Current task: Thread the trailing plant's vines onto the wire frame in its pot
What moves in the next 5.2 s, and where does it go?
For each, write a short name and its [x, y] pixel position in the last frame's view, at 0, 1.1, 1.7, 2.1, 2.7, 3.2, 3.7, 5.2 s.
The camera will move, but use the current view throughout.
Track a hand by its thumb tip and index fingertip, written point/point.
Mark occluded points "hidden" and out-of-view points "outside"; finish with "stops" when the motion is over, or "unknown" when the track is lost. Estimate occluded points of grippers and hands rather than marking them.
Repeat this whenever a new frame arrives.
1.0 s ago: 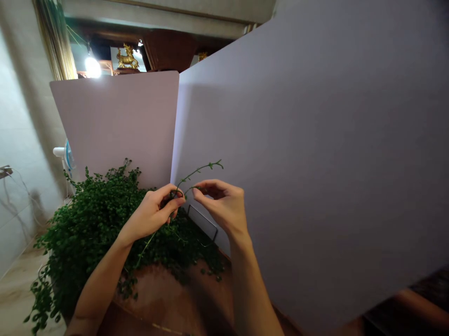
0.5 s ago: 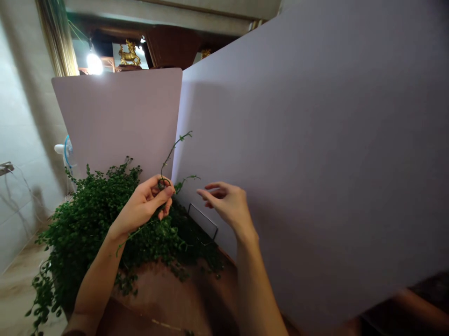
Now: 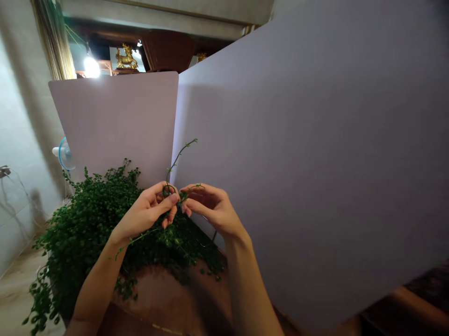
looped green vine sprig: [170, 190] [174, 191] [173, 193] [173, 192] [173, 191] [169, 192] [163, 187] [188, 192]
left hand: [182, 194]/[178, 201] [188, 197]/[182, 202] [183, 198]/[180, 205] [186, 198]/[181, 204] [186, 196]/[181, 201] [183, 198]/[179, 202] [179, 193]/[176, 189] [184, 204]/[187, 180]
right hand: [185, 203]/[183, 194] [189, 193]/[190, 195] [183, 204]/[177, 192] [188, 207]/[185, 195] [186, 202]/[191, 203] [200, 189]/[201, 191] [184, 198]/[188, 208] [192, 188]/[189, 194]

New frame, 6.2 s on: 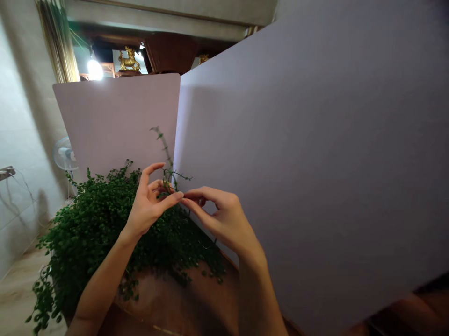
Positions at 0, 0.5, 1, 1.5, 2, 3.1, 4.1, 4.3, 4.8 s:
looped green vine sprig: [170, 182] [165, 184] [168, 189] [171, 195] [181, 196] [147, 179] [163, 184] [167, 188] [141, 180]
left hand: [182, 194]/[163, 165] [177, 188]/[173, 186] [178, 196]/[178, 194] [183, 197]/[184, 199] [183, 195]/[186, 198] [156, 177]/[160, 182] [169, 183]/[175, 187] [174, 186]/[178, 191] [150, 179]/[157, 188]
right hand: [186, 200]/[183, 202] [195, 194]/[194, 197] [193, 202]/[194, 202] [200, 200]/[197, 202] [200, 193]/[199, 195] [223, 189]/[224, 193] [189, 203]/[192, 208] [198, 202]/[199, 208] [236, 189]/[237, 191]

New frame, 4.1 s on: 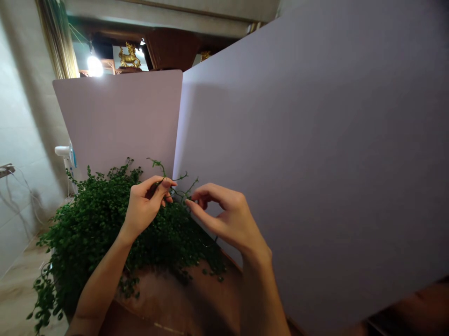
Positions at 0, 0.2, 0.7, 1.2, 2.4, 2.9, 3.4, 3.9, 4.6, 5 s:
looped green vine sprig: [166, 183] [169, 186] [143, 178] [156, 178] [173, 195] [150, 189] [159, 190] [158, 190] [166, 192] [172, 194]
left hand: [171, 181]/[177, 186] [176, 184]/[180, 189] [153, 177]/[159, 186] [169, 180]/[171, 183] [186, 197]/[180, 208] [172, 190]/[171, 196] [177, 191]/[175, 195] [178, 189]/[176, 198] [182, 196]/[179, 204] [185, 200]/[179, 210]
right hand: [192, 202]/[194, 206] [201, 201]/[202, 206] [238, 187]/[239, 190] [195, 191]/[193, 202] [196, 190]/[195, 193] [214, 191]/[215, 194] [182, 208]/[180, 201] [189, 203]/[186, 207] [194, 197]/[194, 200] [206, 189]/[203, 191]

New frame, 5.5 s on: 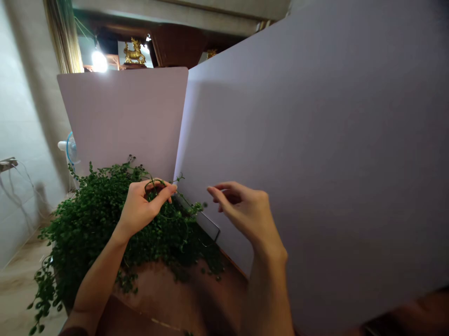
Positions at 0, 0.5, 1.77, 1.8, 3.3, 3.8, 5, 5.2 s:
looped green vine sprig: [156, 187] [159, 187] [145, 183] [137, 183] [158, 187] [155, 185] [156, 189] [155, 190]
left hand: [175, 187]/[173, 198] [179, 187]/[176, 197] [161, 179]/[163, 187] [155, 177]/[157, 186] [176, 184]/[173, 193] [172, 182]/[170, 190] [175, 189]/[173, 196] [177, 189]/[174, 197]
right hand: [211, 189]/[213, 194] [203, 215]/[191, 213] [212, 195]/[210, 198] [216, 193]/[215, 196] [193, 198]/[188, 199] [194, 203]/[187, 204] [194, 214]/[192, 214] [195, 207]/[195, 212]

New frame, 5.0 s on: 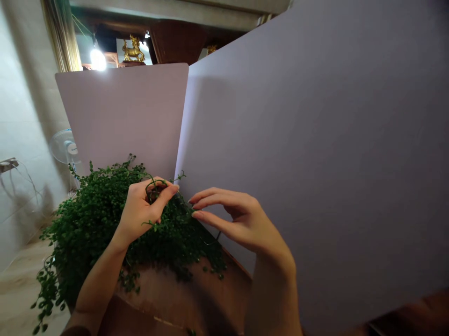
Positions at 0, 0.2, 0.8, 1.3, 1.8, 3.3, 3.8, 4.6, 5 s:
looped green vine sprig: [156, 189] [156, 190] [176, 194] [178, 196] [156, 190] [169, 194] [168, 193] [154, 188] [147, 193]
left hand: [176, 188]/[174, 195] [178, 188]/[175, 196] [191, 199]/[184, 208] [189, 200]/[180, 215] [177, 186]/[175, 193] [188, 196]/[183, 209] [188, 194]/[180, 211] [175, 186]/[176, 192] [171, 191]/[172, 199]
right hand: [196, 213]/[194, 213] [197, 206]/[197, 211] [205, 189]/[200, 194] [198, 188]/[193, 190] [193, 186]/[189, 196] [204, 193]/[204, 196] [197, 193]/[196, 197] [209, 192]/[209, 195] [198, 198]/[202, 199]

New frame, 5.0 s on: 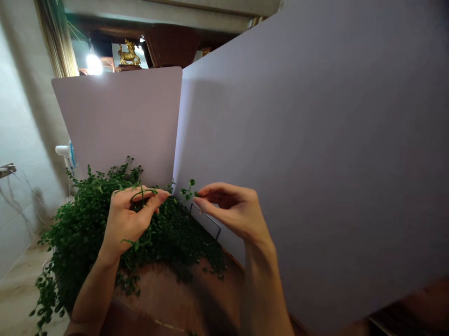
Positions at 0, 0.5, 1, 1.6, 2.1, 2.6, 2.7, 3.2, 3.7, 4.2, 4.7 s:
looped green vine sprig: [145, 195] [152, 195] [160, 193] [146, 184] [141, 183] [139, 184] [143, 192] [150, 194] [139, 183] [157, 199] [116, 178]
left hand: [167, 193]/[169, 200] [174, 198]/[175, 204] [171, 196]/[165, 210] [170, 183]/[171, 191] [164, 179]/[167, 186] [164, 183]/[166, 190] [168, 190]/[168, 199] [174, 192]/[165, 212] [162, 180]/[162, 183] [174, 199]/[164, 214] [143, 178]/[144, 187]
right hand: [195, 199]/[199, 199] [202, 193]/[208, 195] [190, 191]/[190, 193] [177, 211]/[173, 189] [179, 213]/[179, 209] [189, 205]/[191, 206] [190, 199]/[192, 200] [185, 190]/[184, 192] [192, 191]/[193, 192] [192, 191]/[191, 194] [187, 197]/[187, 198]

